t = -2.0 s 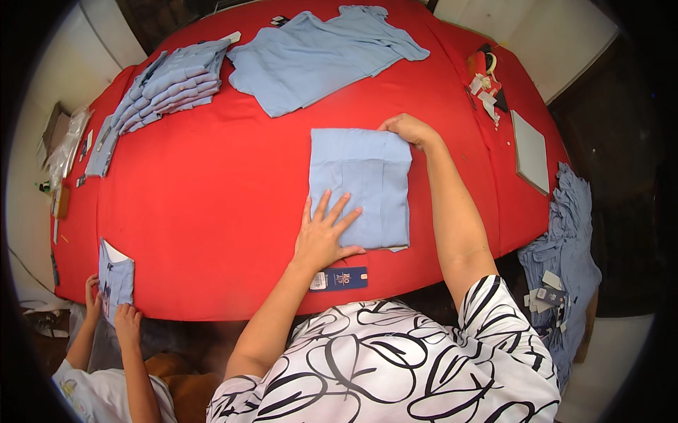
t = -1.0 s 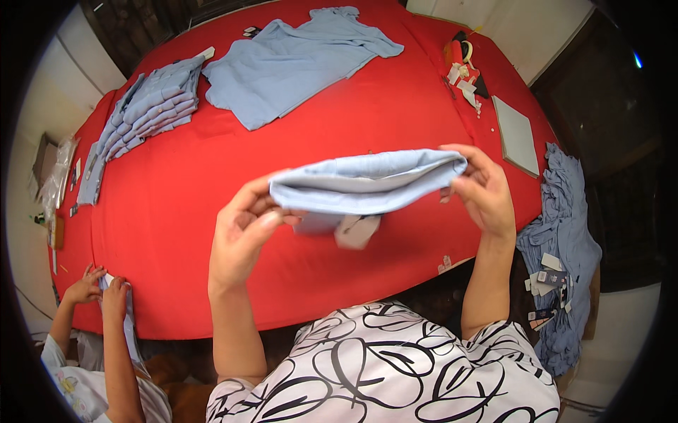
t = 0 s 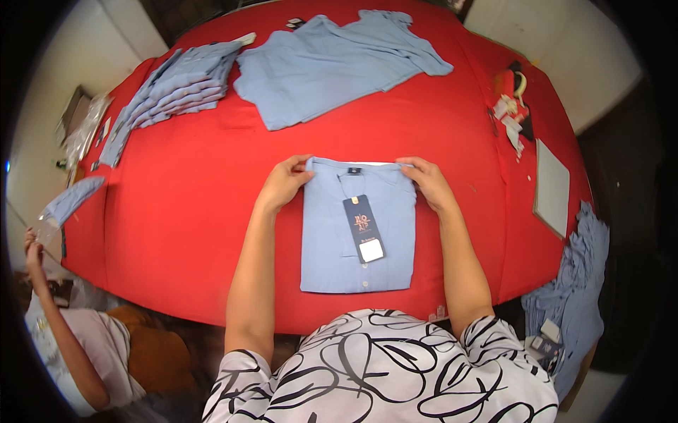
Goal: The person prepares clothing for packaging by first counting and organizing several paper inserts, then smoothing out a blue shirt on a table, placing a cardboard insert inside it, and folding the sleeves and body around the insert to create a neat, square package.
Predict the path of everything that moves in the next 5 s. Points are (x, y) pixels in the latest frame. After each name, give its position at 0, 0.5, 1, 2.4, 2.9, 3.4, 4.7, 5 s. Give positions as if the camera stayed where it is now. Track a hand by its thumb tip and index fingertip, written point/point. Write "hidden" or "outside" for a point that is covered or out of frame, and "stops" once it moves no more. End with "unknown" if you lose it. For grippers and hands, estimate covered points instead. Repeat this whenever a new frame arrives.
light blue buttoned shirt with tag: (358, 225) (282, 223) (173, 173) (155, 160) stops
light blue long-sleeved shirt: (328, 68) (328, 68) (328, 68) (377, 201) (365, 191) (377, 199) (432, 210) (407, 222)
crumpled light blue shirt: hidden hidden hidden (306, 107) (292, 130) (281, 151) (303, 60) (303, 60)
left hand: (315, 173)/(313, 160) (227, 178)/(227, 167) (138, 140)/(140, 131) (276, 227)/(264, 221) (232, 254)/(226, 252) (158, 209)/(151, 200) (368, 248)/(356, 229) (302, 282)/(299, 267)
right hand: (401, 172)/(399, 165) (307, 161)/(304, 153) (193, 122)/(195, 113) (377, 298)/(384, 291) (513, 248)/(520, 241) (516, 269)/(518, 262) (455, 276)/(472, 259) (460, 283)/(454, 267)

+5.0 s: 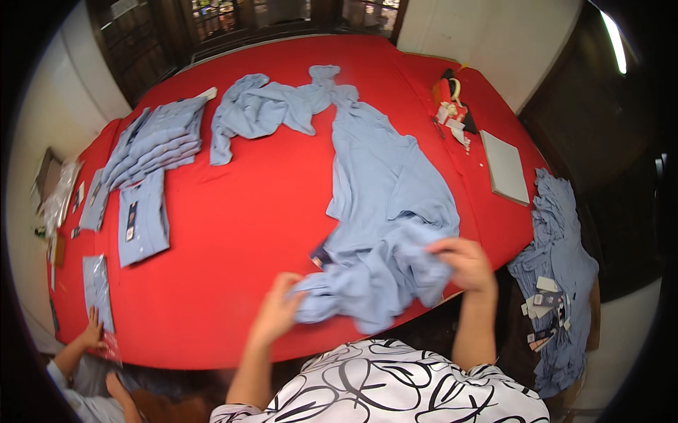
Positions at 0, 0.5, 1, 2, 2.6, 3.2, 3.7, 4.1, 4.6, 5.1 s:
light blue long-sleeved shirt: (387, 227) (379, 346) (514, 240) (459, 299) (351, 244) (337, 235) (353, 230) (287, 204) (333, 218) (313, 231)
left hand: (313, 300)/(306, 289) (198, 383)/(178, 349) unknown
right hand: (447, 259)/(437, 248) (567, 228)/(563, 207) (537, 129)/(536, 114) (607, 362)/(601, 369) (437, 257)/(426, 240) (425, 214)/(420, 208) (365, 151)/(360, 132) unknown

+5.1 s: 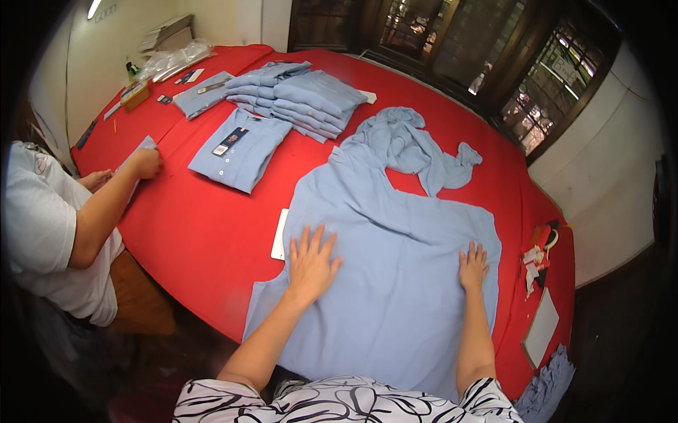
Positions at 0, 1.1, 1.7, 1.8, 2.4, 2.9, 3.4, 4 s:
light blue long-sleeved shirt: (381, 280) (380, 306) (392, 286) (388, 279) (380, 283) (377, 295) (397, 314) (354, 289)
square cardboard insert: (541, 327) (541, 327) (541, 327) (541, 327) (544, 322) (546, 313) (312, 286) (277, 269)
left hand: (333, 249)/(328, 223) (212, 301)/(204, 293) (290, 208)/(278, 197) (288, 202)/(281, 189) (269, 187)/(259, 181) (280, 237)/(264, 216) (219, 282)/(210, 276) (283, 292)/(281, 278)
right hand: (463, 254)/(473, 244) (452, 383)/(459, 383) (464, 261)/(475, 247) (462, 246)/(474, 234) (529, 315)/(543, 317) (549, 316)/(555, 312) (388, 265)/(380, 247) (333, 239)/(323, 225)

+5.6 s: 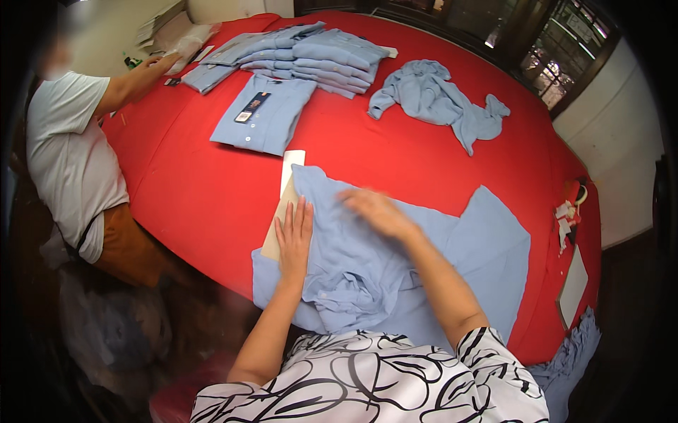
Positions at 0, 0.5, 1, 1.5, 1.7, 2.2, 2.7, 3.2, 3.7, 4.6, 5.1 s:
light blue long-sleeved shirt: (392, 270) (410, 272) (402, 267) (403, 266) (403, 269) (401, 278) (402, 285) (405, 287) (404, 288) (437, 259) (421, 252)
left hand: (305, 231)/(308, 202) (311, 236)/(315, 231) (304, 192)/(319, 177) (313, 179)/(314, 166) (308, 214)/(314, 189) (297, 265)/(311, 247) (300, 263)/(308, 240) (300, 262)/(305, 235) (283, 206)/(290, 212) (307, 201)/(304, 193) (307, 202)/(306, 192)
right hand: (360, 210)/(350, 196) (529, 302)/(532, 295) (529, 251)/(532, 246) (545, 261)/(547, 261) (537, 278)/(540, 272) (394, 301)/(404, 278) (439, 291)/(453, 265) (343, 351)/(351, 340) (401, 236)/(360, 236) (538, 270)/(543, 266) (518, 277)/(524, 265)

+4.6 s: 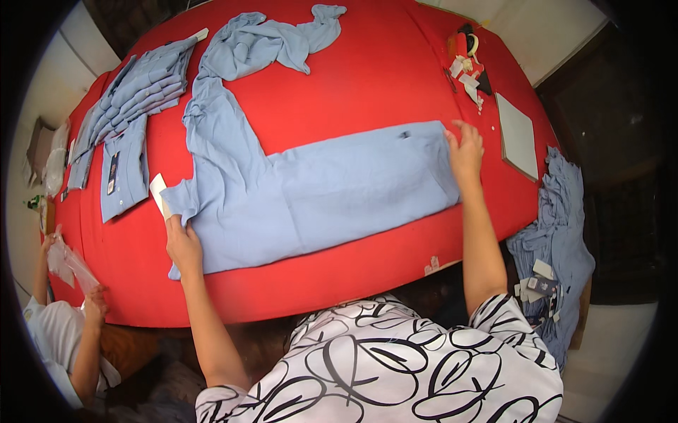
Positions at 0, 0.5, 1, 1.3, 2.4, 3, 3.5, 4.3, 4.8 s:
light blue long-sleeved shirt: (312, 196) (302, 196) (270, 198) (264, 193) (293, 195) (315, 193) (279, 198) (258, 203) (216, 224)
left hand: (185, 224)/(178, 219) (187, 224)/(180, 217) (194, 223)/(188, 211) (191, 215)/(186, 212) (177, 227)/(180, 214) (278, 192)/(274, 184) (308, 193)/(307, 175) (329, 186)/(310, 166) (170, 224)/(160, 223)
right hand: (445, 136)/(451, 129) (433, 153)/(433, 138) (211, 110)/(190, 116) (234, 55)/(226, 50) (386, 191)/(370, 190) (442, 176)/(457, 166) (346, 198)/(340, 180) (377, 184)/(368, 185) (349, 202)/(339, 202)

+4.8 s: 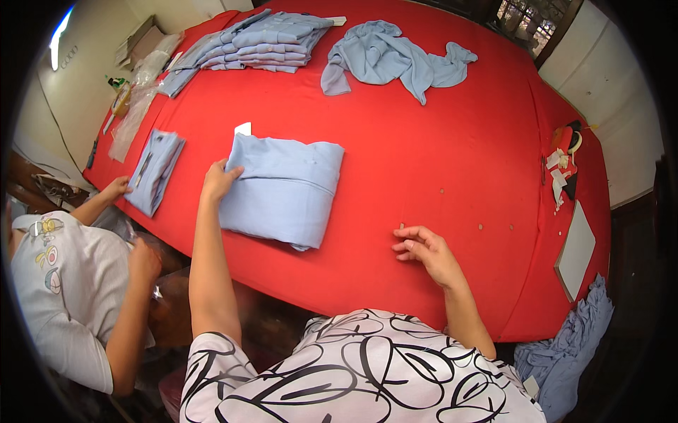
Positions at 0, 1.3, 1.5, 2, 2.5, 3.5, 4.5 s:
light blue long-sleeved shirt: (281, 191) (335, 221) (338, 222) (339, 226) (337, 225) (390, 227) (412, 234)
left hand: (241, 168)/(232, 161) (402, 189)/(397, 174) (403, 186)/(393, 172) (411, 184)/(396, 173) (363, 238)/(360, 223) (316, 205)/(311, 191) (363, 247)/(373, 207)
right hand: (409, 239)/(401, 233) (407, 210)/(409, 208) (409, 222)/(412, 221) (400, 227)/(401, 210) (401, 248)/(394, 233) (474, 229)/(490, 186) (489, 243)/(496, 230)

